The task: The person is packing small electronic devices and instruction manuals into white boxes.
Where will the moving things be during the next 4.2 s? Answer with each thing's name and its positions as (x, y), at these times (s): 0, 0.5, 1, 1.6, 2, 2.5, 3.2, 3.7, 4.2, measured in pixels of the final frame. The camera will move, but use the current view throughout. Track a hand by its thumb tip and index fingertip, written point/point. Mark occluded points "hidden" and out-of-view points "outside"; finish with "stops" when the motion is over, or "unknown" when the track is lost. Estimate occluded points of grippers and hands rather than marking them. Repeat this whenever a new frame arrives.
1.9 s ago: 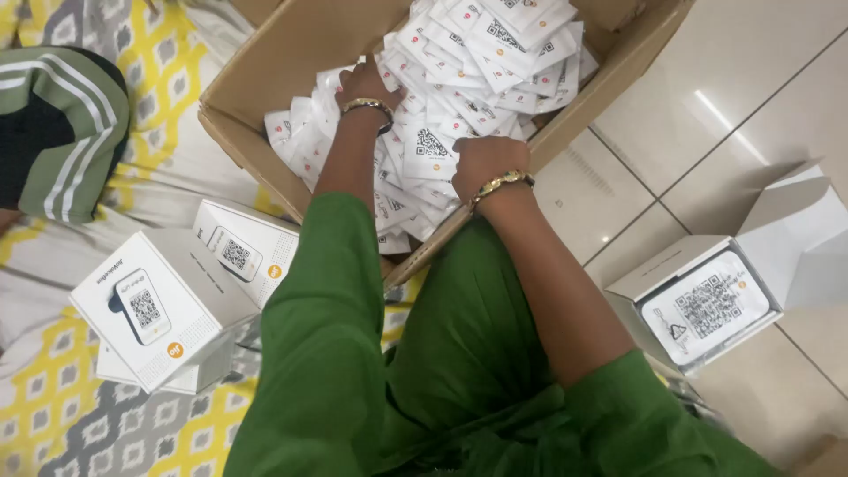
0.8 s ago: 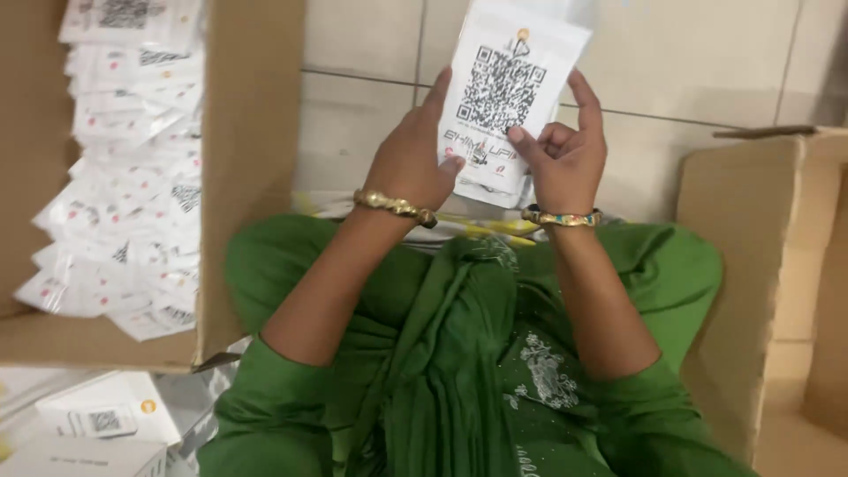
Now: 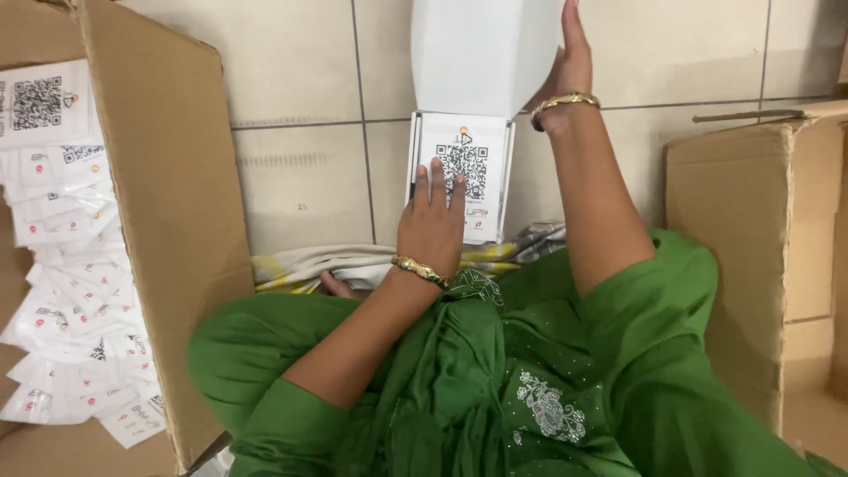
white Jio product box: (461, 159) (475, 172) (474, 179) (453, 171) (450, 159) (448, 152) (466, 58) hidden hidden
QR code card packet: (461, 172) (468, 190) (468, 190) hidden hidden hidden hidden hidden hidden
left hand: (451, 214)/(456, 174) (428, 226)/(393, 222) (432, 194)/(431, 110) (393, 188)/(422, 146) (429, 212)/(405, 210) (433, 230)/(420, 141) (437, 148)/(419, 69) (447, 148)/(430, 94) (436, 174)/(422, 129)
right hand: (573, 2)/(521, 33) (521, 163)/(537, 117) (518, 173)/(540, 123) (534, 205)/(484, 169) (478, 240)/(477, 222) (466, 233)/(465, 141) (487, 116)/(445, 82) unknown

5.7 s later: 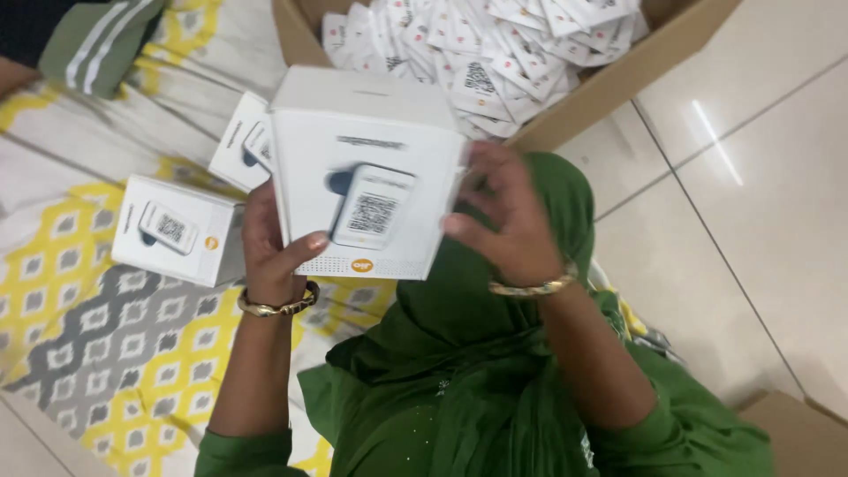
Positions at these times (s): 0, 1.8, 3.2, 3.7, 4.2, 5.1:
white Jio product box: (367, 179) (741, 247) (700, 245) (689, 253) (706, 262) (677, 229)
empty cardboard carton: (795, 437) (795, 437) outside outside outside outside
left hand: (325, 242)/(297, 186) (638, 287)/(661, 264) (631, 297)/(642, 283) (613, 317)/(631, 295) (628, 332)/(646, 304) (620, 320)/(632, 296)
right hand: (450, 234)/(470, 156) outside outside unknown

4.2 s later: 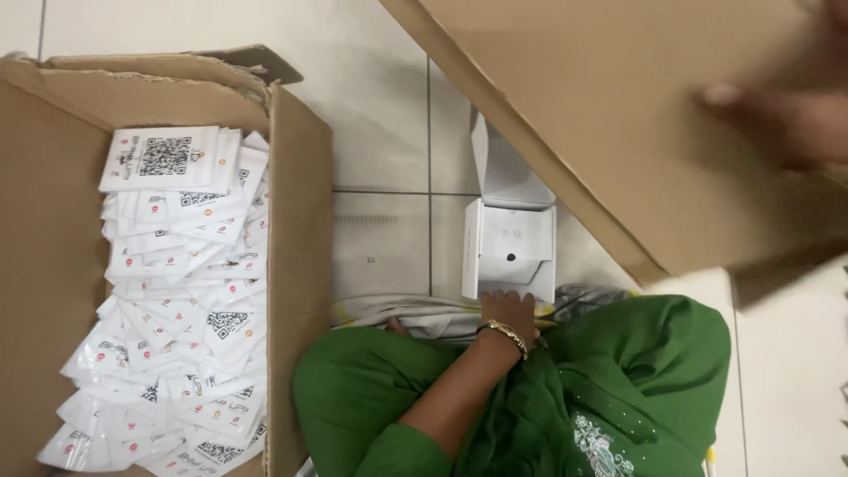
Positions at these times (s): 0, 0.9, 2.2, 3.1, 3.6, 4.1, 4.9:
white Jio product box: (510, 241) (472, 243) (461, 251) (520, 294) (522, 281) (522, 281) (478, 264)
empty cardboard carton: (649, 119) outside hidden hidden hidden hidden hidden
cardboard carton of bagged devices: hidden hidden (805, 268) (740, 335) stops
bagged QR speaker device: hidden hidden hidden (831, 343) (726, 411) (491, 286) (486, 280)
left hand: (538, 332)/(524, 298) (524, 333)/(512, 303) (490, 324)/(481, 307) (560, 367)/(558, 336) (682, 384)/(660, 331) (464, 261)/(442, 255) (470, 337)/(433, 250)
right hand: (650, 64)/(709, 50) outside (793, 293)/(821, 302) (817, 340)/(842, 324) (711, 376)/(730, 301) (510, 283)/(523, 251) (508, 332)/(522, 243)

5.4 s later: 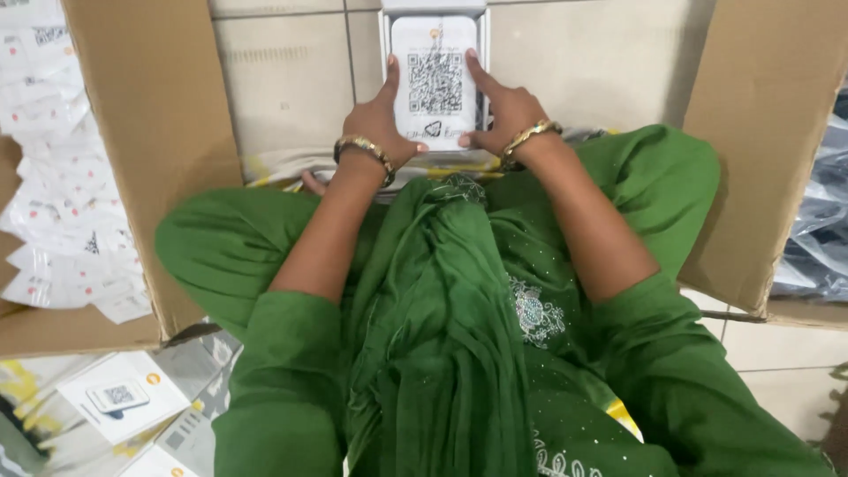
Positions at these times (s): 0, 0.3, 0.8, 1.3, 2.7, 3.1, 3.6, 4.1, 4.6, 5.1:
white Jio product box: (435, 73) (445, 80) (456, 84) (456, 84) (456, 84) (456, 84) (485, 92) (484, 89) (451, 88) (452, 80)
bagged QR speaker device: (435, 82) (413, 108) (356, 134) (356, 134) hidden hidden hidden hidden hidden hidden
QR code card packet: hidden hidden hidden (14, 240) (472, 88) (463, 88) (484, 95) (490, 96) hidden hidden
left hand: (426, 161)/(389, 62) (401, 151)/(359, 83) (122, 203)/(94, 218) (56, 227)/(55, 226) (460, 136)/(443, 94) (470, 155)/(467, 95) (486, 156)/(488, 125) (446, 103)/(443, 1) (405, 122)/(431, 72) (446, 145)/(425, 148)
right hand: (464, 152)/(475, 51) (424, 135)/(420, 41) (92, 207)/(64, 194) (102, 236)/(80, 211) (483, 61)/(496, 8) outside (545, 60)/(543, 13) (549, 58)/(555, 7) (544, 121)/(497, 78) (498, 152)/(500, 132)

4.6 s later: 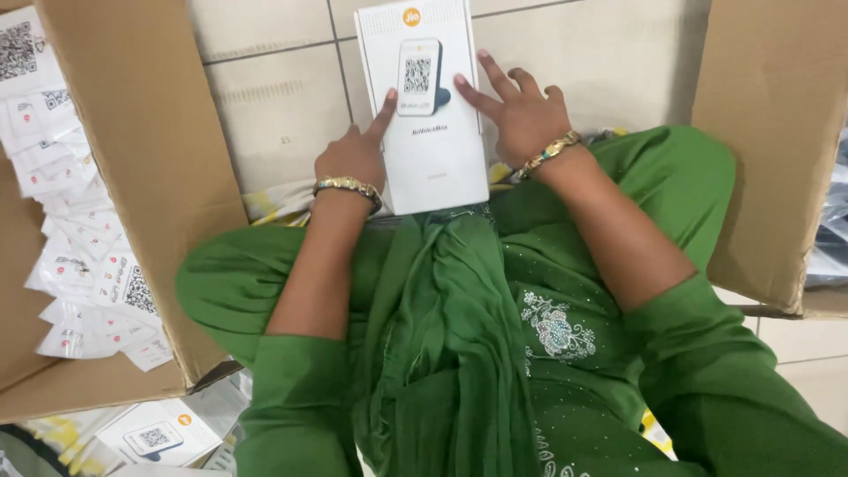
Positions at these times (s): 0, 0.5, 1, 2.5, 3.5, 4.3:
white Jio product box: (421, 103) (423, 95) (421, 82) hidden hidden hidden
white Jio product box: hidden hidden hidden hidden outside (121, 420)
left hand: (372, 146)/(393, 95) (419, 162)/(402, 165) (413, 173)/(362, 97) (429, 119)/(415, 69) (155, 475)/outside (272, 426)/outside
right hand: (509, 129)/(456, 94) (467, 164)/(472, 142) (454, 167)/(481, 82) unknown

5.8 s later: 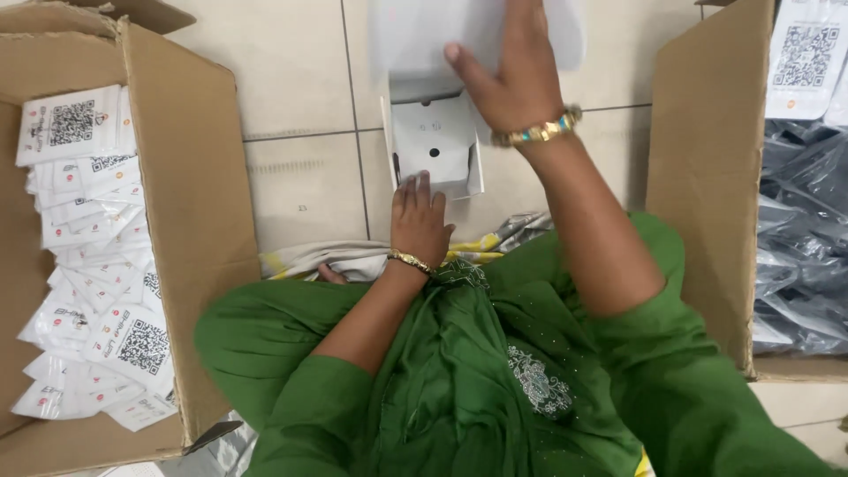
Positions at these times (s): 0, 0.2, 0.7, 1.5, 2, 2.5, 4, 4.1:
white Jio product box: (435, 135) (436, 143) (439, 159) (433, 180) stops
bagged QR speaker device: hidden hidden hidden outside outside (640, 245) (448, 282) (451, 277)
left hand: (451, 229)/(437, 197) (451, 232)/(435, 203) (459, 244)/(444, 221) (751, 311)/(766, 281) (764, 324)/(772, 274) (571, 187)/(557, 162) (412, 218)/(416, 194) (413, 218)/(420, 189)
right hand: (454, 57)/outside (437, 53)/(421, 20) (454, 187)/(434, 156) (839, 264)/outside (793, 312)/outside (580, 282)/(669, 180) (480, 317)/(466, 250) (470, 296)/(472, 254)

